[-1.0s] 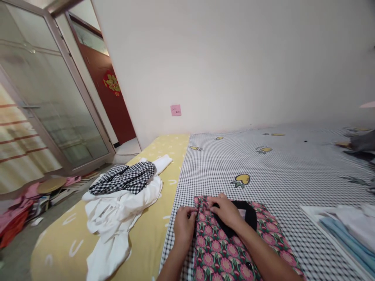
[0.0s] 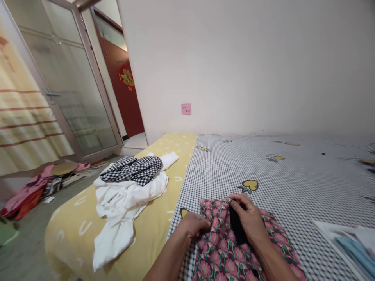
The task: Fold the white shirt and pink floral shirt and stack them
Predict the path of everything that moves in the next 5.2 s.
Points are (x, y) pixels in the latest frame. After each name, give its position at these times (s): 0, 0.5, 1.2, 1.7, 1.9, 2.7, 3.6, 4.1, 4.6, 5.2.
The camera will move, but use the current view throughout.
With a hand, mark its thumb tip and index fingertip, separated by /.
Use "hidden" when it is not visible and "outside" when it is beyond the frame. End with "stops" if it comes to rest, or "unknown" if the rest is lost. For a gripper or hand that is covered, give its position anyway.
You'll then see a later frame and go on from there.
pink floral shirt with black collar: (241, 254) (243, 255) (242, 257) (239, 260) (242, 258) (242, 255) (248, 253) outside outside outside
left hand: (211, 225)/(205, 228) (191, 215)/(197, 223) (215, 226)/(217, 211) (213, 226)/(210, 209) (213, 225)/(209, 208) (202, 255)/(204, 236) (219, 225)/(215, 224) outside outside outside
right hand: (230, 199)/(228, 199) (214, 206)/(211, 202) (278, 229)/(271, 212) (256, 233)/(253, 216) (285, 230)/(272, 214) outside/(310, 278) (280, 240)/(274, 223) outside outside outside

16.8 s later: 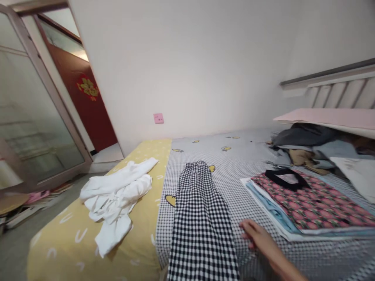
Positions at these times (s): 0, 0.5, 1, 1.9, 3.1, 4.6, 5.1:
black and white checked pants: (201, 230) (203, 219) (203, 212) (201, 206) (202, 216) (206, 242) (207, 248)
right hand: (238, 222)/(238, 228) (222, 200)/(223, 200) (223, 194)/(225, 195) (223, 201)/(219, 200) (212, 206)/(207, 198) unknown

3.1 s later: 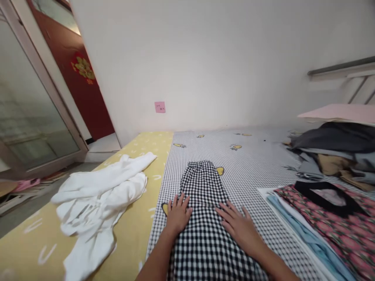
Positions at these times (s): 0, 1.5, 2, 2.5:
black and white checked pants: (208, 234) outside outside outside
left hand: (190, 209)/(188, 197) outside unknown

